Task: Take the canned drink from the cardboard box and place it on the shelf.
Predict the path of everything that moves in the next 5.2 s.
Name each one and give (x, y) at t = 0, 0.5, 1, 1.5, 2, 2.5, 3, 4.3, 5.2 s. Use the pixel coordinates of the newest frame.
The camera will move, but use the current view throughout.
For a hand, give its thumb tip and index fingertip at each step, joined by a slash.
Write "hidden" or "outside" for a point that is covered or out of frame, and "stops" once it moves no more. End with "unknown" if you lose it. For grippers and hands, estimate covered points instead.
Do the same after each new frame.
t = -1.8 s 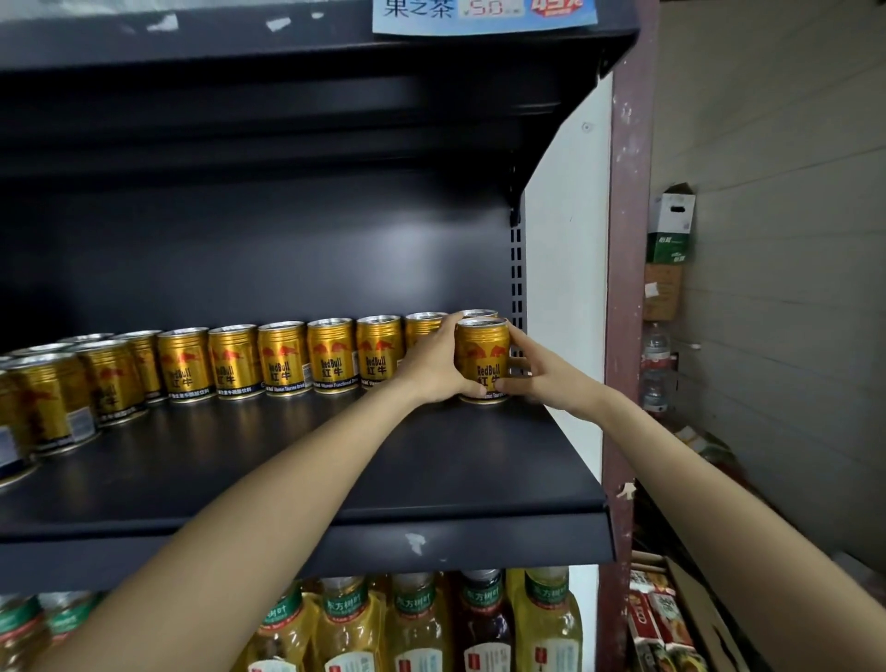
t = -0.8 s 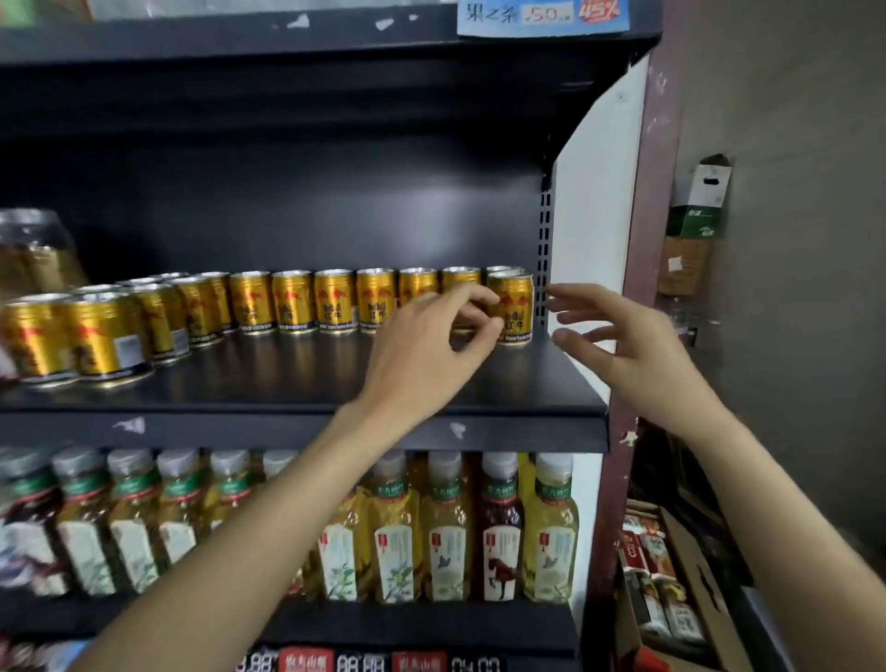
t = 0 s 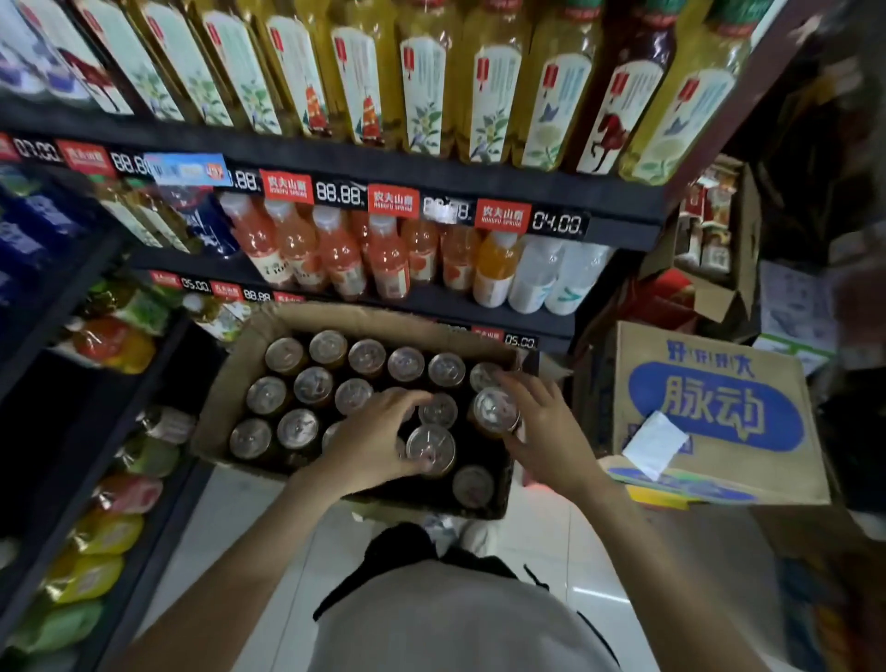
gold Red Bull can: (431, 452) (417, 426) (290, 160) hidden outside outside outside outside outside
gold Red Bull can: (494, 412) (490, 392) (435, 162) hidden outside outside outside outside outside
left hand: (436, 459)/(433, 393) (438, 452)/(426, 392) (288, 107)/(280, 98) unknown
right hand: (507, 437)/(495, 377) (467, 413)/(497, 365) (437, 117)/(457, 73) unknown

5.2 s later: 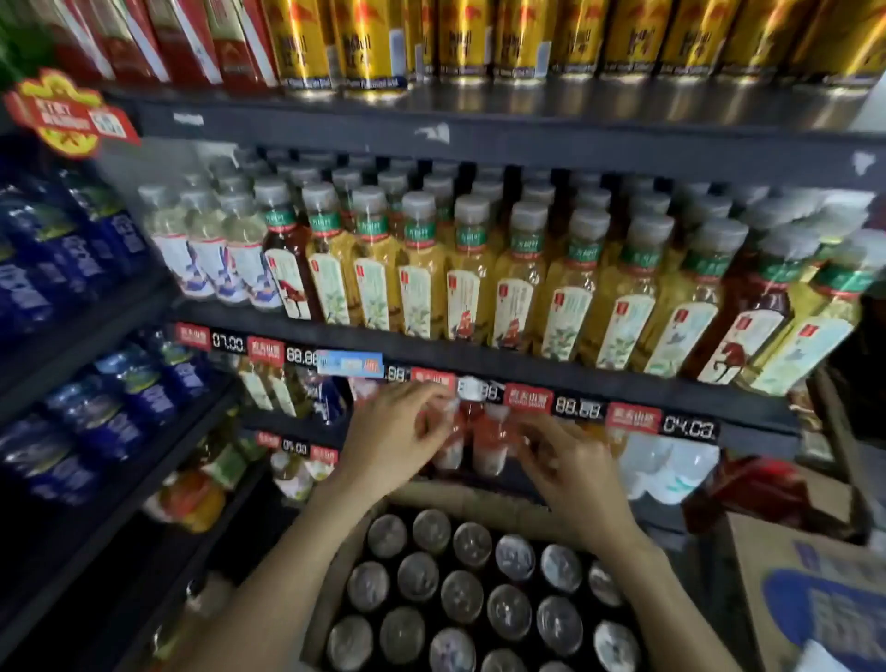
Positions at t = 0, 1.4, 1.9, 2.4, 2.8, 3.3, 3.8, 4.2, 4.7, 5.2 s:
gold Red Bull can: (368, 585) (374, 565) (391, 460) (503, 20) outside (610, 6) (606, 15) (595, 17) stops
gold Red Bull can: (418, 576) (420, 559) (491, 453) (731, 35) outside (678, 20) (671, 20) (655, 23) (661, 7) (661, 7)
left hand: (453, 409)/(457, 396) (387, 585)/(391, 532) (403, 420)/(403, 395) (549, 2)/outside outside outside (606, 65)/outside (601, 59)/outside outside (497, 341)/(503, 327)
right hand: (516, 446)/(510, 420) (418, 591)/(429, 521) (504, 411)/(505, 406) (714, 51)/outside outside outside (657, 37)/outside (649, 38)/outside outside (578, 391)/(576, 363)

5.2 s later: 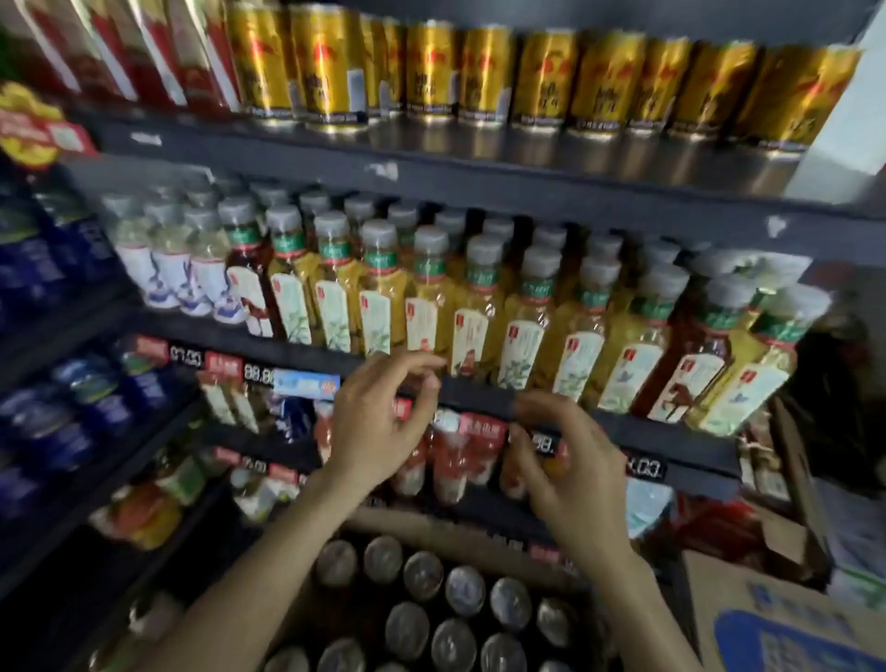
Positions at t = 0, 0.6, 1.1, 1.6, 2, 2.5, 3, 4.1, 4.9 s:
gold Red Bull can: (336, 563) (341, 566) (345, 568) (354, 537) (431, 345) (564, 55) (661, 91) (677, 81) (679, 80)
gold Red Bull can: (383, 558) (383, 558) (381, 557) (427, 538) (523, 387) (691, 66) (747, 96) (752, 85) (752, 83)
left hand: (435, 374)/(444, 359) (348, 587)/(354, 530) (336, 590)/(351, 562) (376, 552)/(359, 485) (469, 365)/(425, 274) (620, 33)/outside (717, 51)/(670, 4) (673, 123)/(713, 4) (672, 108)/outside
right hand: (510, 428)/(511, 399) (390, 586)/(395, 533) (371, 595)/(378, 540) (412, 548)/(440, 483) (513, 391)/(535, 306) (679, 44)/outside (748, 65)/(791, 21) (766, 117)/(749, 72) (768, 118)/(761, 69)

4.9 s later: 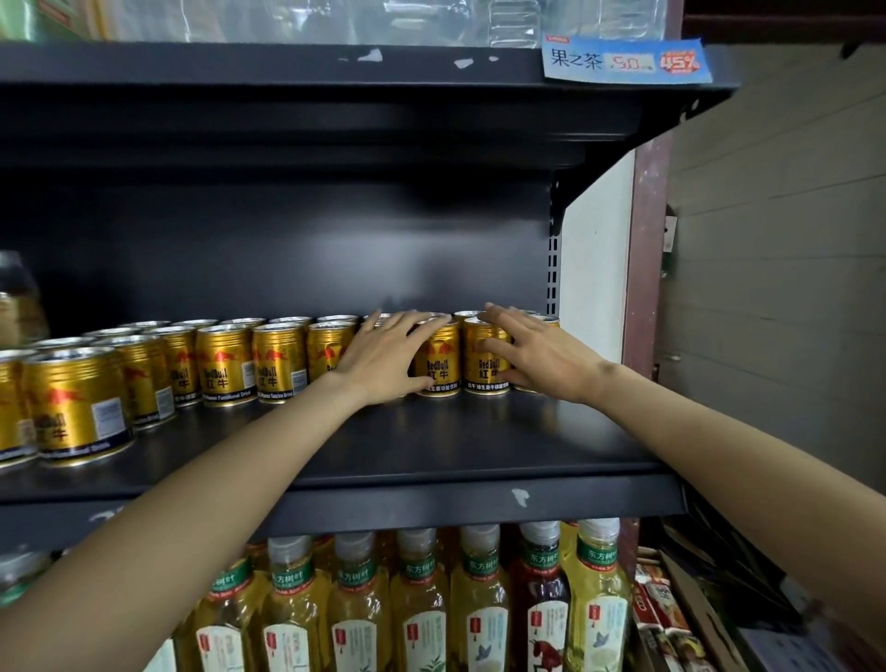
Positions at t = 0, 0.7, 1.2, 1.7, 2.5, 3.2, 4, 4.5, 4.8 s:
gold Red Bull can: outside outside outside outside outside (137, 465) (239, 407) (205, 395) (190, 384)
gold Red Bull can: outside outside outside outside outside (295, 426) (333, 397) (287, 387) (259, 382)
left hand: (438, 376)/(447, 305) outside outside outside outside (177, 421)/(188, 366) (274, 434)/(240, 340) (227, 424)/(202, 335) (206, 411)/(194, 332)
right hand: (508, 375)/(490, 344) outside outside outside outside (253, 409)/(310, 357) (316, 422)/(354, 331) (266, 406)/(310, 333) (251, 412)/(281, 329)

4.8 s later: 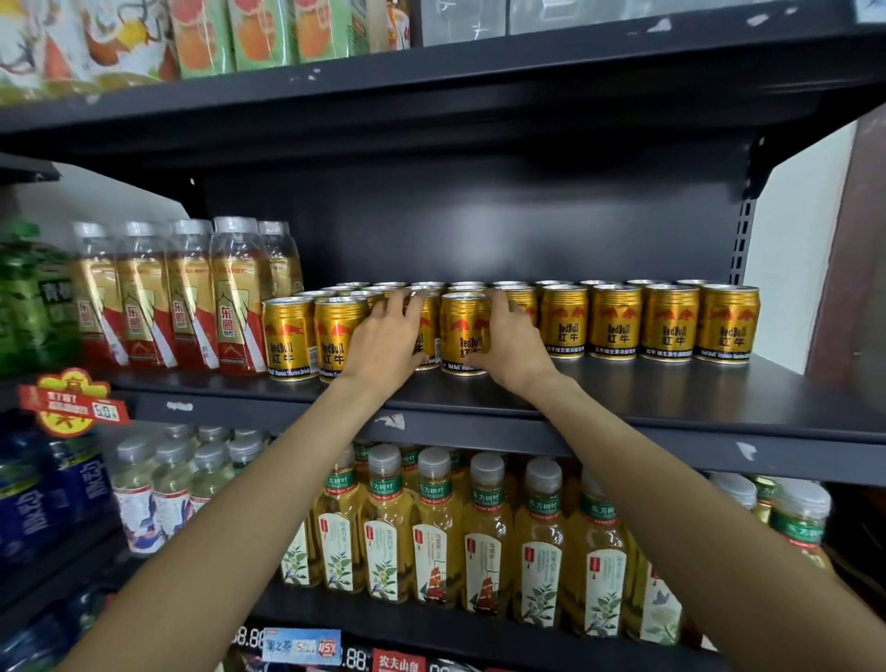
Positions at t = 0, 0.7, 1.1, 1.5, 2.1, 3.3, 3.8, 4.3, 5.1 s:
gold Red Bull can: outside outside outside outside outside outside (504, 587) (523, 367) (539, 352)
gold Red Bull can: outside outside outside outside outside outside (640, 610) (609, 353) (608, 354)
left hand: (425, 353)/(420, 288) (414, 359)/(413, 286) (421, 350)/(417, 287) (435, 448)/(450, 434) outside outside (537, 561)/(474, 527) (556, 319)/(494, 317) (556, 373)/(512, 293)
right hand: (463, 357)/(486, 288) (465, 349)/(479, 294) (460, 336)/(483, 285) (551, 469)/(545, 443) outside outside (661, 621)/(638, 509) (613, 332)/(622, 278) (595, 368)/(649, 297)

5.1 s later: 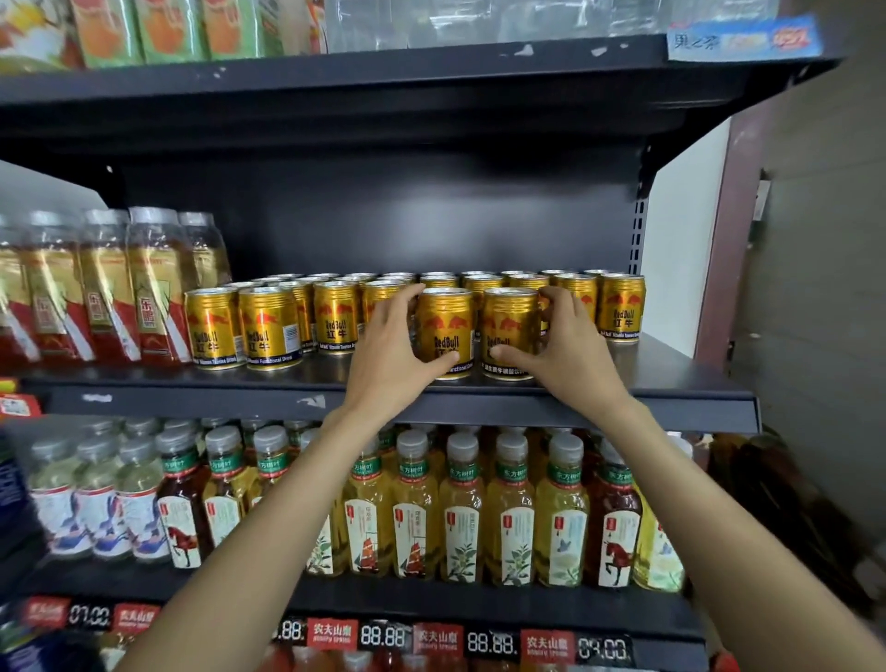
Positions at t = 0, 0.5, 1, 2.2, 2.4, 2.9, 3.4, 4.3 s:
gold Red Bull can: (446, 333) (443, 317) (434, 316) hidden hidden hidden hidden (445, 314)
gold Red Bull can: (508, 334) (494, 319) (482, 317) hidden hidden hidden hidden (487, 303)
gold Red Bull can: outside outside outside outside outside outside outside (487, 422)
gold Red Bull can: outside outside outside outside outside outside outside (585, 423)
left hand: (462, 351)/(422, 280) (455, 328)/(424, 272) (444, 329)/(416, 273) outside outside outside outside (516, 370)/(475, 349)
right hand: (494, 345)/(541, 283) (487, 331)/(519, 279) (472, 326)/(508, 279) outside outside outside outside (591, 386)/(580, 357)

